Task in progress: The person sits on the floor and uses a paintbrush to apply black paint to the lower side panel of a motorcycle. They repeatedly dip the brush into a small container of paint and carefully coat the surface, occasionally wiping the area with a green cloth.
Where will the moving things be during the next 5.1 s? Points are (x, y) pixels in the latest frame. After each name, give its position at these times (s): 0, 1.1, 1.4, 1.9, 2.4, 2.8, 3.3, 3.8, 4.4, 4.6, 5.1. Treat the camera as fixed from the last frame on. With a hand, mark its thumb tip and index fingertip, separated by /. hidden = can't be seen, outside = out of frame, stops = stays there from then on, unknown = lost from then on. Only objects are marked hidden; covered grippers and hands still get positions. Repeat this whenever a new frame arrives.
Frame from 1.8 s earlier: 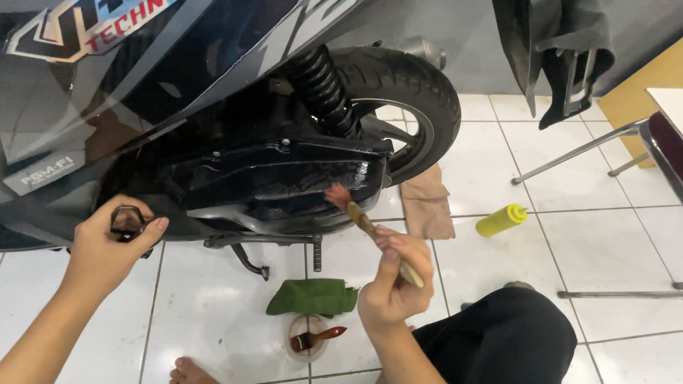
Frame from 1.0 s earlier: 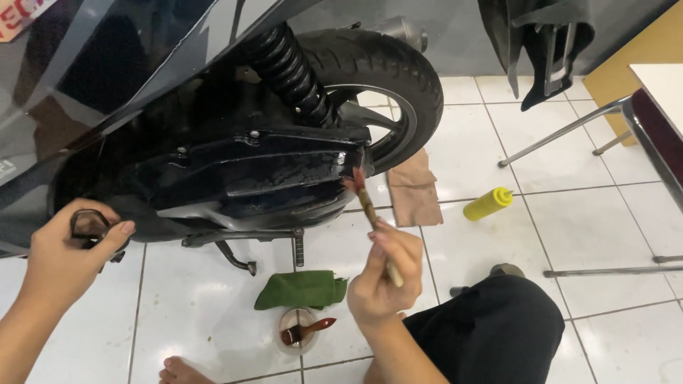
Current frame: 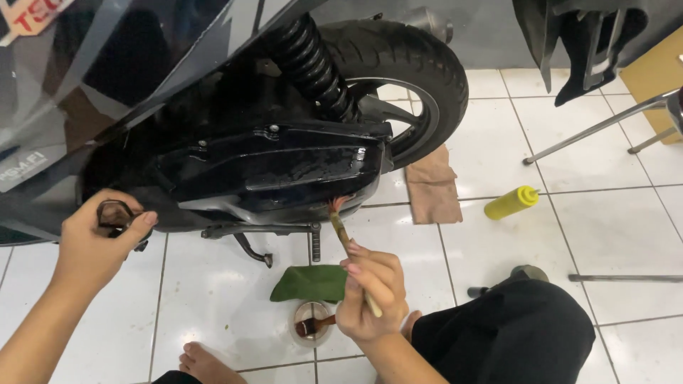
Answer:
long wooden paintbrush with reddish bristles: (354, 256) (356, 252) (366, 244) (347, 252) (342, 253) (327, 258) (332, 259) (345, 254) (334, 257) (321, 261) (321, 261)
right hand: (361, 271)/(359, 267) (350, 269)/(347, 264) (361, 258)/(356, 255) (351, 262)/(347, 259) (344, 265)/(338, 262) (338, 267)/(332, 264) (341, 273)/(335, 269) (355, 270)/(351, 268) (345, 267)/(342, 263) (327, 272)/(321, 269) (333, 275)/(329, 270)

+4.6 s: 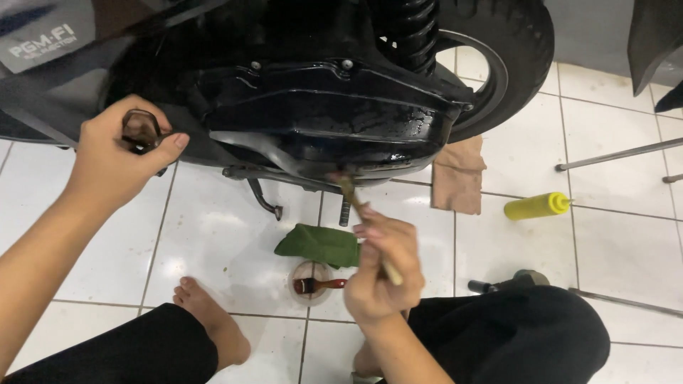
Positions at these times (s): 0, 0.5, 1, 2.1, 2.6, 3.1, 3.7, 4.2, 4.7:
long wooden paintbrush with reddish bristles: (367, 224) (368, 224) (359, 228) (308, 216) (285, 194) (272, 187) (240, 172) (240, 178) (240, 193)
left hand: (183, 136)/(163, 138) (184, 136)/(163, 137) (186, 138)/(165, 138) (192, 153)/(163, 131) stops
right hand: (370, 237)/(368, 233) (378, 242)/(377, 236) (365, 251)/(362, 250) (313, 245)/(309, 241) (295, 216)/(289, 212) (284, 203)/(279, 197) (240, 184)/(233, 179) (241, 192)/(238, 186) (238, 213)/(231, 211)

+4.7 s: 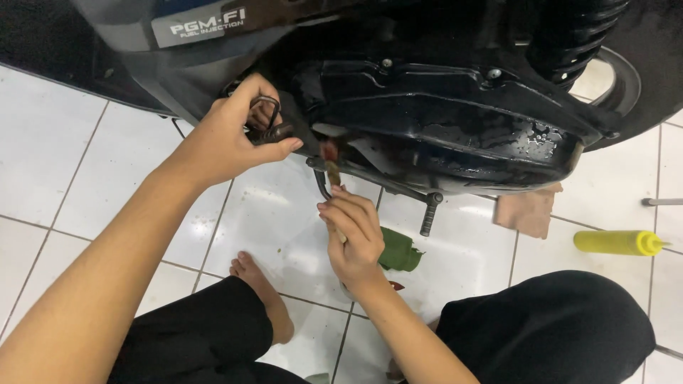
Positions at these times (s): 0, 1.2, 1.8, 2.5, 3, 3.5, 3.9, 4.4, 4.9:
long wooden paintbrush with reddish bristles: (336, 189) (378, 201) (387, 200) (406, 216) (397, 219) (432, 224) (399, 231) (396, 224) (353, 214)
left hand: (298, 145)/(275, 116) (297, 142)/(274, 115) (295, 140)/(272, 114) (293, 142)/(272, 115) (285, 141)/(266, 108) (282, 139)/(264, 106) (283, 137)/(264, 106) (290, 136)/(269, 110) (297, 136)/(272, 111)
right hand: (330, 208)/(325, 205) (359, 215)/(352, 209) (388, 215)/(383, 205) (395, 231)/(392, 224) (397, 234)/(390, 230) (425, 241)/(418, 235) (397, 248)/(391, 245) (385, 243)/(373, 243) (351, 238)/(337, 236)

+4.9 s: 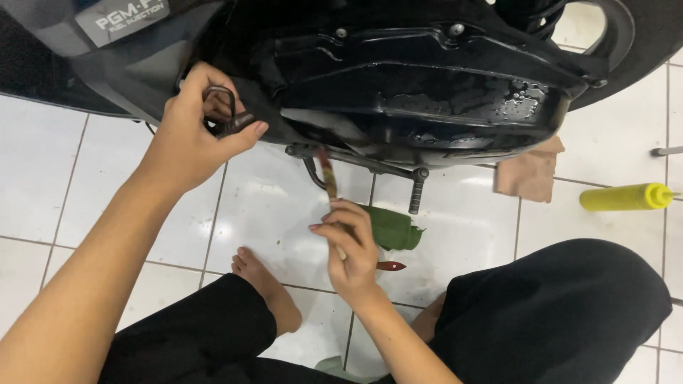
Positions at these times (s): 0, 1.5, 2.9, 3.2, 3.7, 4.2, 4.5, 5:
long wooden paintbrush with reddish bristles: (333, 201) (312, 193) (353, 195) (378, 201) (399, 211) (408, 213) (409, 213) (432, 213)
left hand: (264, 126)/(233, 102) (268, 130)/(234, 104) (266, 130)/(235, 102) (266, 127)/(237, 88) (272, 115)/(271, 117) (265, 110)/(270, 120) (260, 114)/(264, 122) (257, 116)/(260, 125)
right hand: (334, 226)/(319, 225) (317, 215)/(304, 220) (358, 215)/(348, 213) (384, 219)/(374, 215) (401, 230)/(391, 227) (405, 233)/(397, 227) (405, 233)/(400, 228) (427, 229)/(426, 220)

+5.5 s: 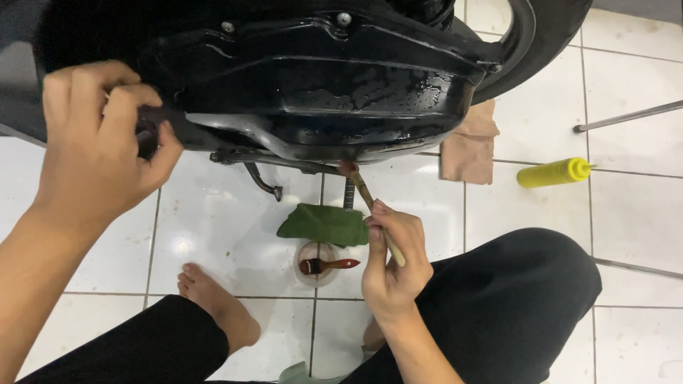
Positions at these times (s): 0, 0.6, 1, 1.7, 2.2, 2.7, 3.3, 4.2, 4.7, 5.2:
long wooden paintbrush with reddish bristles: (374, 210) (383, 216) (381, 218) (379, 201) (384, 197) (373, 199) (355, 215) (388, 220) (374, 227) (365, 229)
left hand: (157, 116)/(145, 103) (152, 119)/(113, 90) (152, 120)/(114, 94) (151, 127)/(114, 99) (152, 123)/(113, 102) (154, 125)/(114, 95) (156, 131)/(115, 96) (158, 127)/(117, 94) (158, 127)/(125, 98) (158, 127)/(132, 101)
right hand: (375, 228)/(370, 219) (386, 238)/(381, 231) (386, 236)/(378, 233) (375, 221)/(368, 217) (383, 211)/(379, 204) (370, 213)/(361, 209) (354, 237)/(345, 231) (391, 242)/(388, 239) (385, 251)/(382, 248) (373, 255)/(370, 251)

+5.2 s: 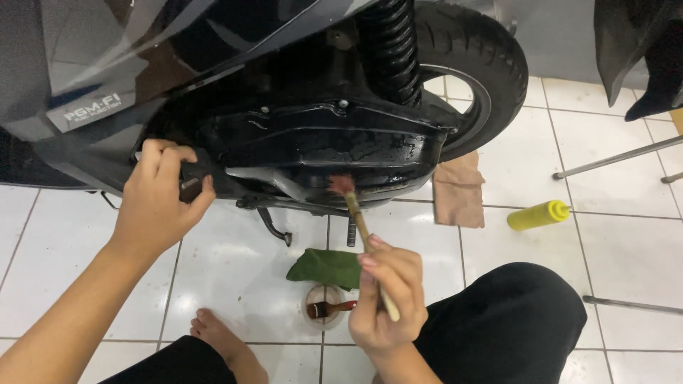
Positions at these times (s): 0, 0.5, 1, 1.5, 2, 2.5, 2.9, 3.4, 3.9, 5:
long wooden paintbrush with reddish bristles: (367, 245) (383, 217) (375, 202) (339, 191) (331, 187) (312, 181) (306, 177) (266, 183) (251, 180) (245, 178)
right hand: (374, 266)/(371, 261) (381, 243)/(379, 234) (376, 226)/(370, 219) (342, 213)/(333, 207) (336, 206)/(327, 200) (313, 201)/(303, 196) (308, 206)/(297, 199) (271, 207)/(256, 200) (255, 206)/(236, 197) (243, 207)/(220, 195)

